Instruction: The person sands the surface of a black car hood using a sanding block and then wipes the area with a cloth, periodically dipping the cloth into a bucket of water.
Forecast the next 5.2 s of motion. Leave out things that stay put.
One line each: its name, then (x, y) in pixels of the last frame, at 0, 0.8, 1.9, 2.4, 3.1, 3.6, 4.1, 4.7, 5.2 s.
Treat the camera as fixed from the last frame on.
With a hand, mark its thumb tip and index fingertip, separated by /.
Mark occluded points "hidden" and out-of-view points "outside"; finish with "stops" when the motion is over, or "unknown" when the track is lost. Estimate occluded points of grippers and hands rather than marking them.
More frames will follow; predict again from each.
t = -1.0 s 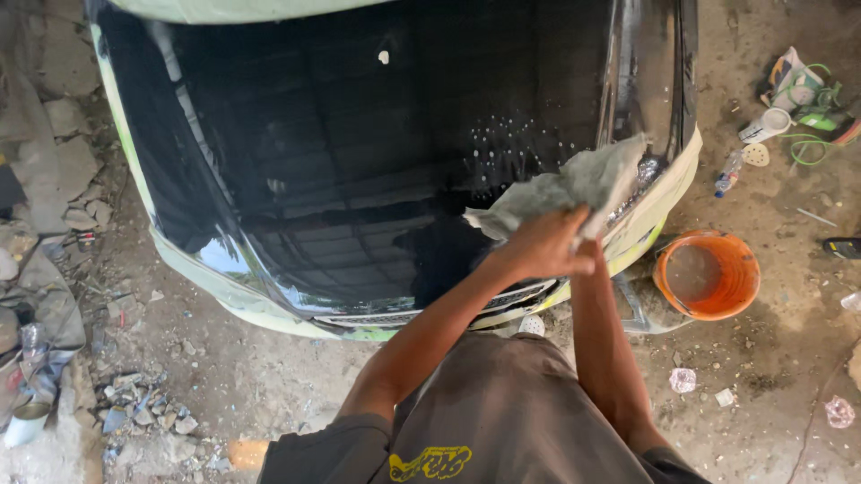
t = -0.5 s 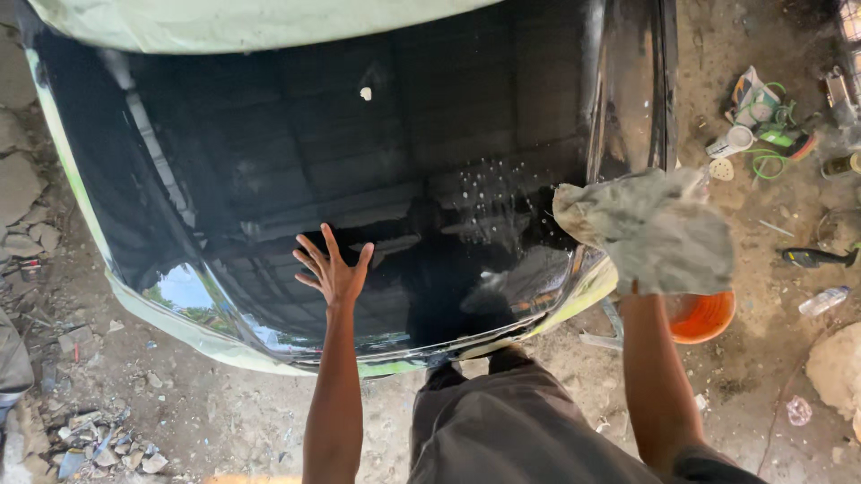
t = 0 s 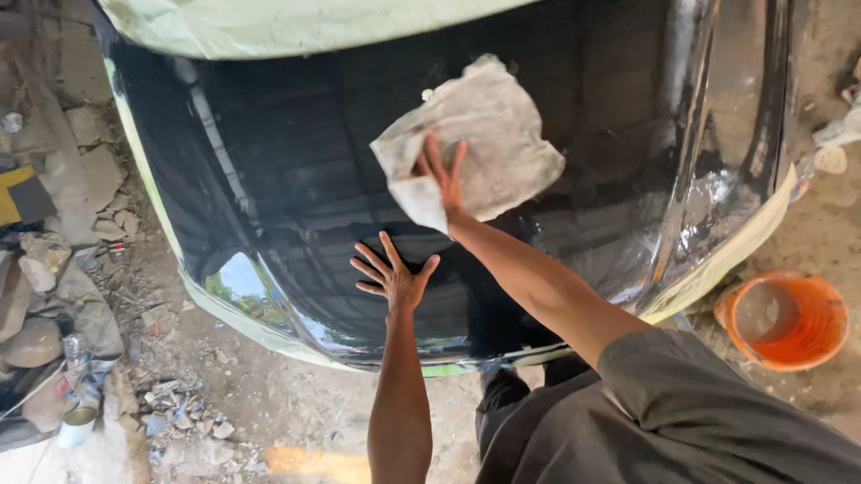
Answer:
grey wiping cloth: (471, 145) (560, 198) (511, 303) (578, 292) (542, 75) (288, 109) (600, 142) (398, 222) (305, 146)
left hand: (437, 260)/(380, 235) (408, 256)/(368, 237) (420, 339)/(402, 313) (429, 339)/(403, 313) (365, 297)/(309, 250) (366, 297)/(317, 251) (369, 298)/(313, 256) (366, 309)/(306, 271) (307, 289)/(243, 258)
right hand: (409, 187)/(405, 158) (511, 233)/(518, 199) (509, 343)/(492, 324) (570, 313)/(585, 292) (465, 38)/(484, 13) (281, 173)/(263, 135) (584, 171)/(600, 162) (374, 273)/(377, 238) (232, 137)/(255, 108)

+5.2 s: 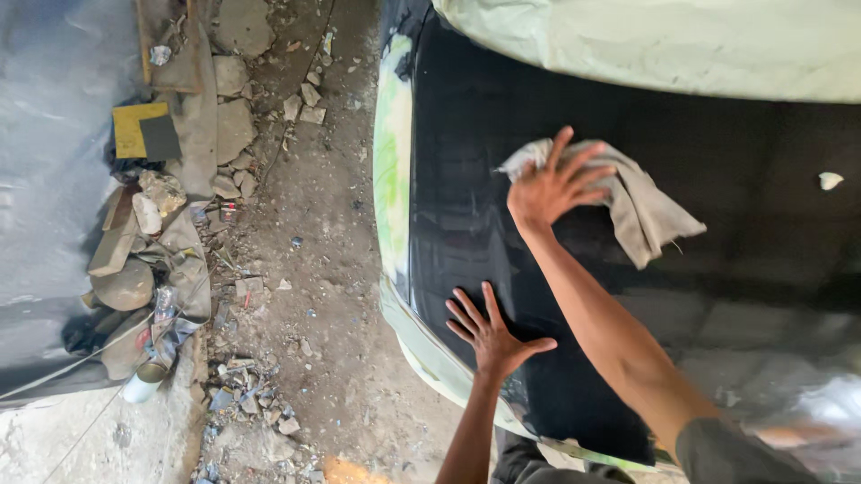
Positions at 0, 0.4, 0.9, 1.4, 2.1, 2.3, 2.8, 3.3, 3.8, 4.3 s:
grey wiping cloth: (616, 191) (452, 115) (511, 371) (562, 235) (816, 313) (649, 344) (823, 384) (627, 434) (795, 470) outside
left hand: (555, 344)/(481, 285) (545, 349)/(486, 290) (498, 365)/(467, 331) (521, 359)/(503, 328) (527, 350)/(499, 318) (528, 338)/(504, 313) (561, 397)/(544, 351) (568, 392)/(549, 360) (584, 403)/(555, 363) outside
right hand: (530, 158)/(566, 135) (423, 203)/(417, 165) (526, 432)/(514, 394) (522, 254)/(553, 223) (752, 330)/(793, 322) (577, 365)/(592, 338) (787, 404)/(818, 384) (629, 451)/(632, 423) (705, 447)/(736, 445) outside

